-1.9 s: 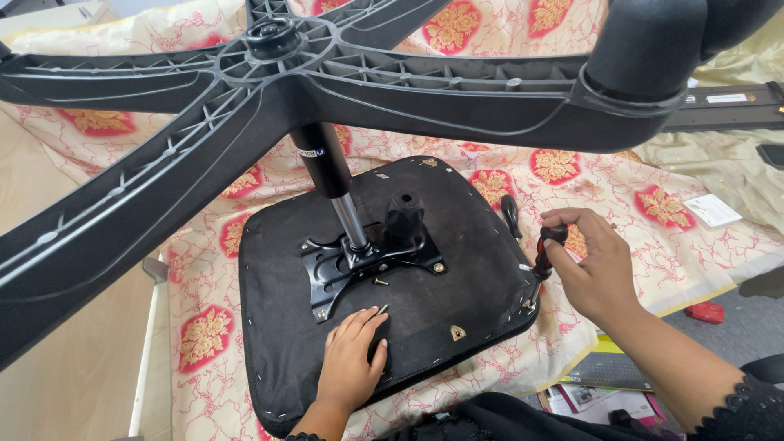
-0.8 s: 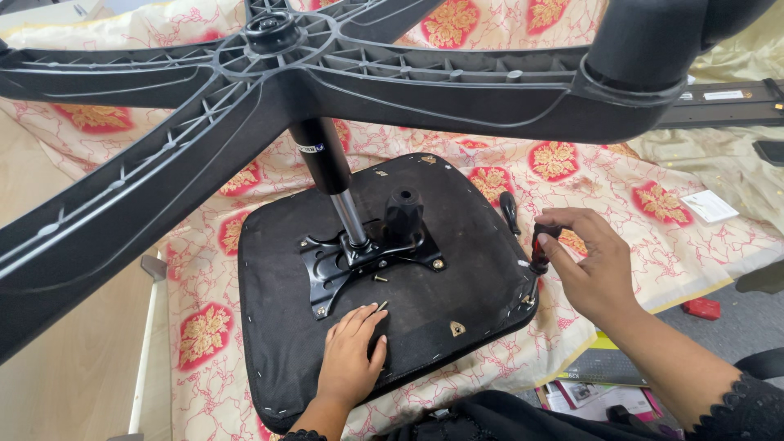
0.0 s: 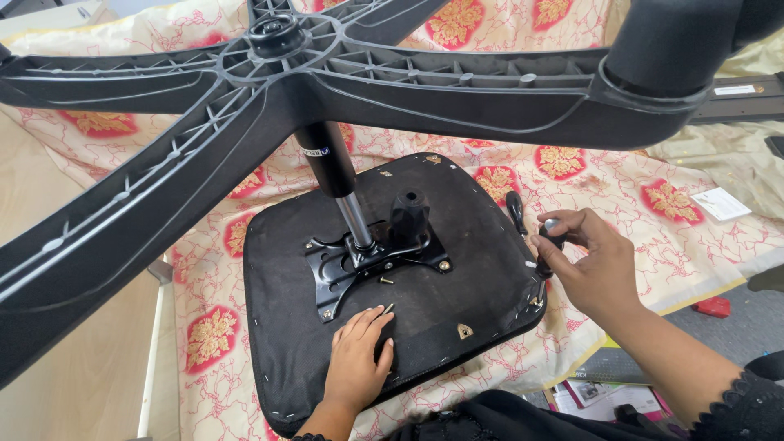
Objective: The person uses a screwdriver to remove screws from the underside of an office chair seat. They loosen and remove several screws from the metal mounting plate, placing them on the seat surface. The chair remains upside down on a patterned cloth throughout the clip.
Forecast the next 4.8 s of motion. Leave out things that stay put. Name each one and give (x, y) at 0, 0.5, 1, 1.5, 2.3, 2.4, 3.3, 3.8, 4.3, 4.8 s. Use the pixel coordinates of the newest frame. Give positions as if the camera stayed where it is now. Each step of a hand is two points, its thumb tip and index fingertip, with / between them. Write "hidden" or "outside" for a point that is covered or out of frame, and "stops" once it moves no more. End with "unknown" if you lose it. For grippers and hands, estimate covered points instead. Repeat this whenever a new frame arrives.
right hand: (540, 239)/(555, 232) (541, 236)/(558, 237) (555, 227)/(582, 223) (547, 241)/(560, 237) (555, 245)/(547, 244) (552, 244)/(556, 243) (545, 241)/(548, 229) (544, 232)/(544, 222) (534, 240)/(543, 229) (537, 259)/(539, 243)

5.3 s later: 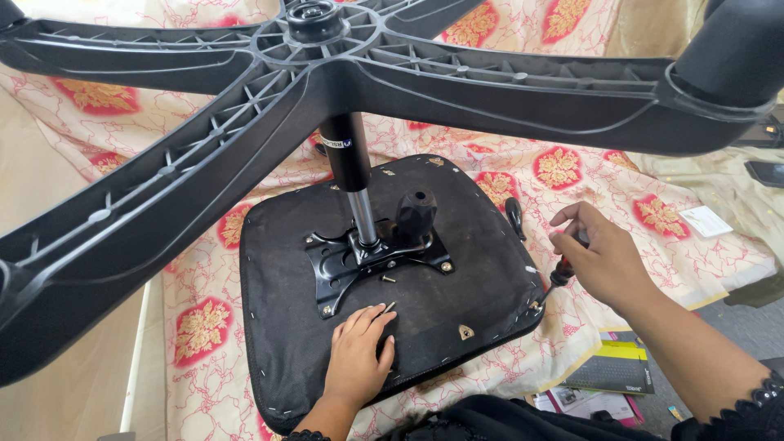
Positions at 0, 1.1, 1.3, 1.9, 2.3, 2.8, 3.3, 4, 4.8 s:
right hand: (555, 237)/(557, 227) (574, 242)/(574, 237) (578, 236)/(572, 226) (551, 246)/(568, 228) (564, 245)/(567, 240) (571, 239)/(584, 234) (566, 248)/(564, 238) (557, 248)/(558, 236) (574, 245)/(564, 235)

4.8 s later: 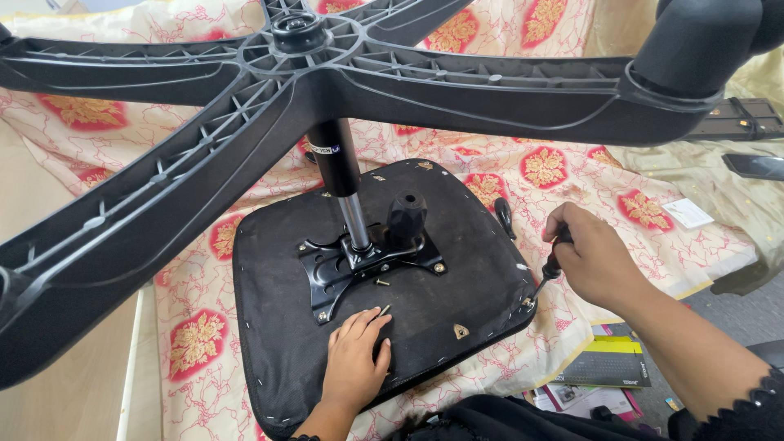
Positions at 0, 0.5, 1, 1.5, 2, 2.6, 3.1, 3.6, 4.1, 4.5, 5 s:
right hand: (561, 242)/(551, 233) (549, 234)/(545, 225) (539, 243)/(543, 231) (556, 222)/(547, 212) (535, 234)/(548, 236) (562, 222)/(565, 217) (547, 233)/(555, 229) (553, 248)/(553, 237) (556, 225)/(569, 219) (558, 234)/(569, 227) (563, 227)/(562, 222)

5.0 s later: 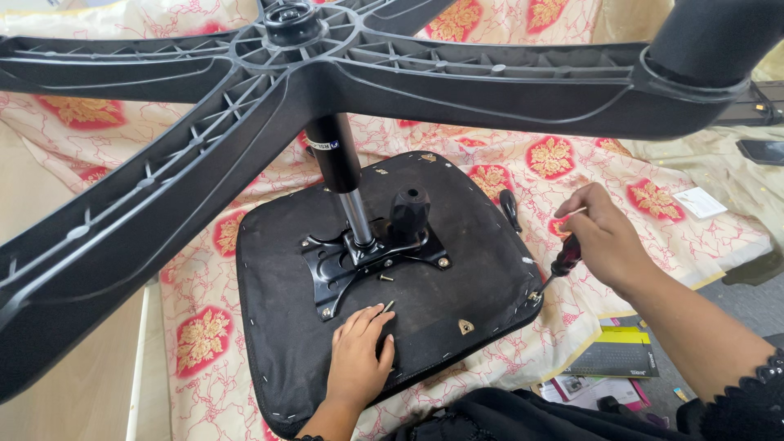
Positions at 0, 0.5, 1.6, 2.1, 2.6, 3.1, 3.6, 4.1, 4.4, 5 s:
right hand: (569, 219)/(568, 213) (560, 239)/(553, 229) (577, 238)/(567, 228) (561, 230)/(571, 215) (551, 235)/(569, 227) (560, 230)/(564, 229) (549, 230)/(558, 217) (556, 228)/(555, 223) (555, 226)/(567, 215) (563, 230)/(560, 221)

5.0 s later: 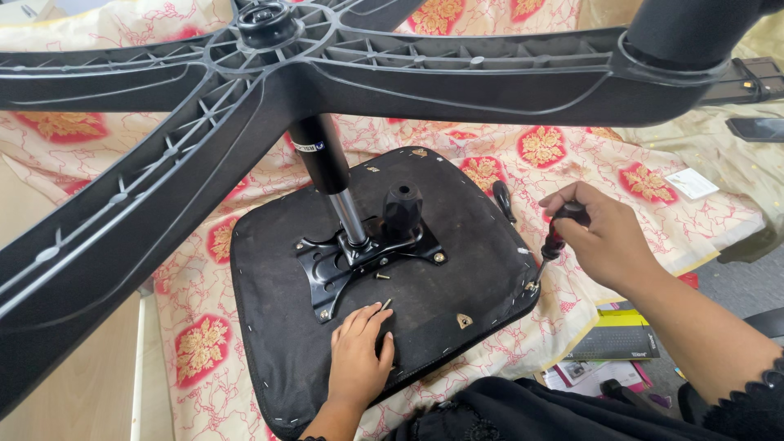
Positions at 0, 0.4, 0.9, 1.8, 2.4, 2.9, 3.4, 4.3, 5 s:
right hand: (558, 221)/(555, 211) (556, 212)/(561, 205) (546, 235)/(552, 222) (557, 218)/(566, 209) (548, 231)/(550, 216) (549, 214)/(561, 205) (558, 232)/(555, 220) (553, 242)/(545, 226) (547, 233)/(563, 213)

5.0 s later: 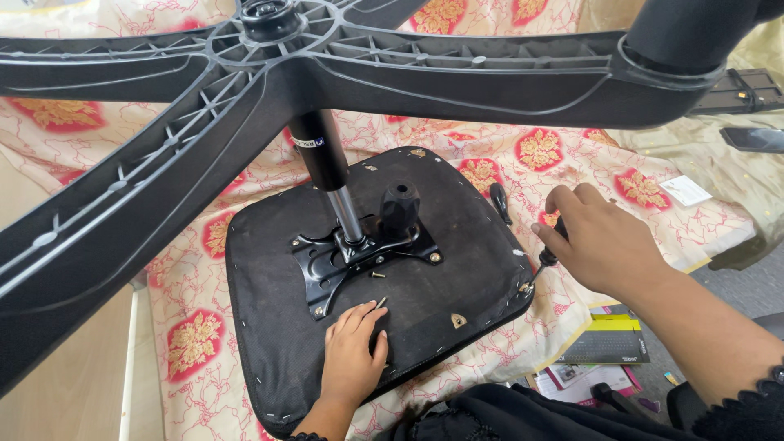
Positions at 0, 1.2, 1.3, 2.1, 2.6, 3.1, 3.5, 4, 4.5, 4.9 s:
right hand: (543, 233)/(560, 214) (552, 240)/(546, 221) (549, 246)/(546, 228) (547, 227)/(552, 216) (546, 211)/(547, 207) (535, 221)/(545, 209) (546, 232)/(539, 221) (540, 222)/(544, 214) (548, 231)/(552, 215) (547, 225)/(569, 231)

